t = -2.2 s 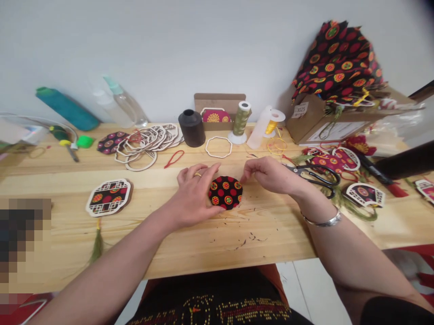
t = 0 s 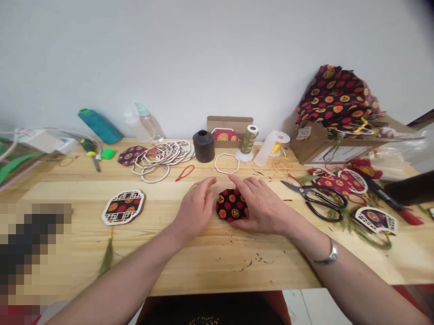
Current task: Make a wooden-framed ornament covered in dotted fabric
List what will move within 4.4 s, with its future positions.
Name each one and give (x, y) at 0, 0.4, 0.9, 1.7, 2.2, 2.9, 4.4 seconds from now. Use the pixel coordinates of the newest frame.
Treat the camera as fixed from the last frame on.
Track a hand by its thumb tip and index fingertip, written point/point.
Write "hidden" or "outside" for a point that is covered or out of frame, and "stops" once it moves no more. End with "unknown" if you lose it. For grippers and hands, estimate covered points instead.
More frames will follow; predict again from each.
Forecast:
black dotted fabric octagon: (232, 205) (230, 200) (231, 185) (233, 187) (236, 208) stops
left hand: (212, 191)/(216, 179) (228, 192)/(228, 189) (214, 192)/(223, 186) (219, 192)/(224, 185) (224, 202)/(226, 197) (221, 199)/(225, 196) (137, 129)/(135, 137)
right hand: (233, 219)/(229, 175) (232, 216)/(232, 166) (242, 190)/(241, 174) (246, 184)/(246, 185) (242, 198)/(242, 201) (236, 224)/(226, 197) (239, 194)/(250, 203)

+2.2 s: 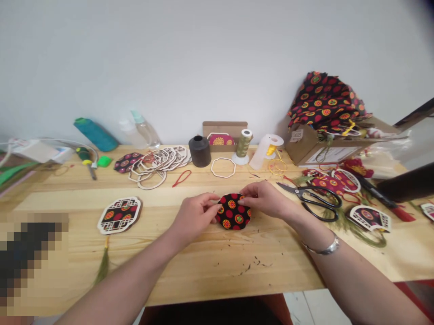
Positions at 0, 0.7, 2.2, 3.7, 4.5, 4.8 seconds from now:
thin wooden outline frame: hidden hidden hidden (225, 187) (250, 155) (266, 145)
red cord loop: hidden hidden hidden hidden (214, 188) (216, 153)
left hand: (221, 206)/(223, 201) (218, 203)/(222, 200) (133, 137)/(131, 145) (212, 183)/(209, 189) (219, 195)/(220, 195) (215, 148)/(220, 154)
right hand: (239, 201)/(238, 204) (234, 228)/(223, 201) (235, 197)/(246, 207) (250, 175)/(241, 182) (263, 161)/(261, 169) (276, 155)/(273, 162)

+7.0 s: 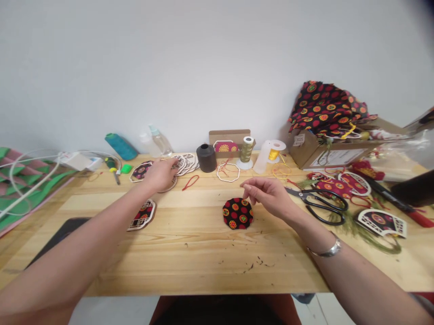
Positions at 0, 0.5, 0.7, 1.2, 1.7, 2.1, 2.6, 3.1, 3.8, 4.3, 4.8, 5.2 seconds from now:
wooden lattice frame: hidden (155, 139) (198, 162) (233, 192) (238, 203) (236, 201) (237, 206) (239, 210) stops
left hand: (178, 169)/(180, 164) (157, 139)/(151, 130) (198, 163)/(187, 141) (224, 183)/(223, 184) (228, 198)/(225, 203) (227, 200)/(226, 189) (234, 221)/(229, 193) (236, 226)/(232, 199) (236, 226)/(231, 199) (236, 226)/(230, 199) (237, 232)/(230, 199) (237, 227)/(230, 198)
right hand: (243, 187)/(244, 195) (244, 186)/(244, 194) (246, 189)/(241, 183) (242, 192)/(243, 201) (241, 192)/(246, 198) (241, 194)/(238, 186) (246, 204)/(239, 191) (251, 205)/(241, 197) stops

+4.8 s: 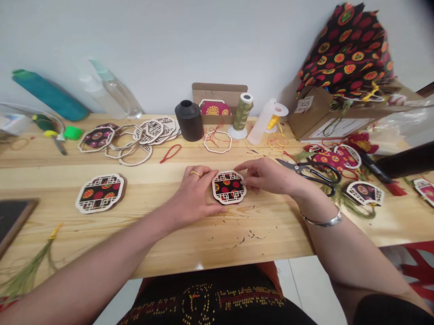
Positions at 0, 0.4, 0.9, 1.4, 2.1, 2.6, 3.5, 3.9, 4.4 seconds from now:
wooden lattice frame: (229, 187) (229, 186) (228, 186) (227, 186) (228, 186) (229, 186) (226, 186) (235, 169) (253, 165)
left hand: (226, 208)/(218, 173) (227, 203)/(219, 172) (228, 201)/(219, 171) (226, 200)/(221, 173) (227, 200)/(222, 174) (227, 201)/(221, 174) (231, 211)/(218, 165) stops
right hand: (244, 181)/(233, 173) (245, 181)/(233, 173) (239, 192)/(232, 170) (238, 194)/(231, 170) (239, 193)/(232, 173) (239, 195)/(231, 173) (236, 199)/(219, 166) (242, 185)/(235, 145) (258, 176)/(250, 146)

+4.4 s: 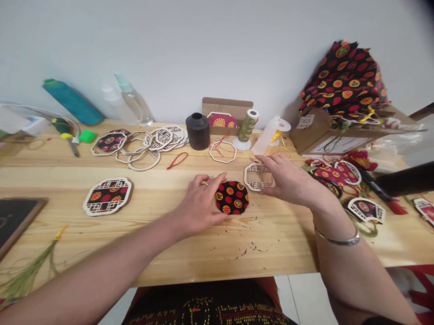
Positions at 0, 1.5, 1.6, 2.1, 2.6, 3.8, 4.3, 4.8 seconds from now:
wooden lattice frame: (258, 177) (243, 180) stops
translucent glue bottle: (265, 137) (265, 138) (265, 136) (267, 162) (257, 167) (256, 176) (256, 175) (254, 170)
left hand: (227, 215)/(225, 174) (226, 220)/(227, 170) (227, 210)/(224, 167) (217, 183)/(218, 164) (221, 186)/(220, 168) unknown
right hand: (261, 187)/(254, 157) (257, 145)/(261, 144) (259, 144)/(262, 143) (260, 178)/(249, 173) (253, 182)/(243, 178) (255, 199)/(246, 190) (255, 199)/(246, 190) (252, 203)/(243, 177)

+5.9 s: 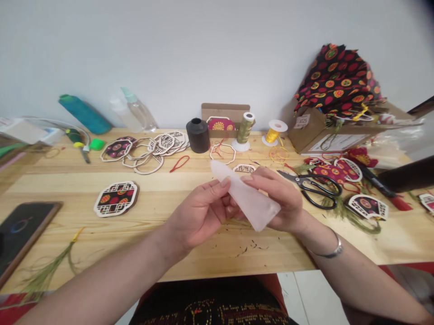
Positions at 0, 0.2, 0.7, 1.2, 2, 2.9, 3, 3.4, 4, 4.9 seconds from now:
translucent glue bottle: (248, 198) (253, 200) (251, 173) (239, 181) (243, 176) (242, 177) (239, 181) (242, 178) (250, 166) (253, 171)
left hand: (237, 178)/(235, 191) (237, 179)/(243, 192) (198, 171)/(195, 160) (207, 199)/(204, 166) (208, 199)/(202, 166) (209, 199)/(203, 166) (209, 199)/(203, 166) (209, 199)/(205, 165) (209, 198)/(205, 165) (226, 206)/(211, 164)
right hand: (239, 214)/(244, 179) (242, 209)/(239, 186) (243, 176)/(243, 167) (229, 186)/(231, 178) (233, 179)/(235, 173) (231, 182)/(233, 175) (227, 185)/(231, 178) (230, 182)/(233, 175) (250, 162)/(245, 166) (245, 172)/(245, 169)

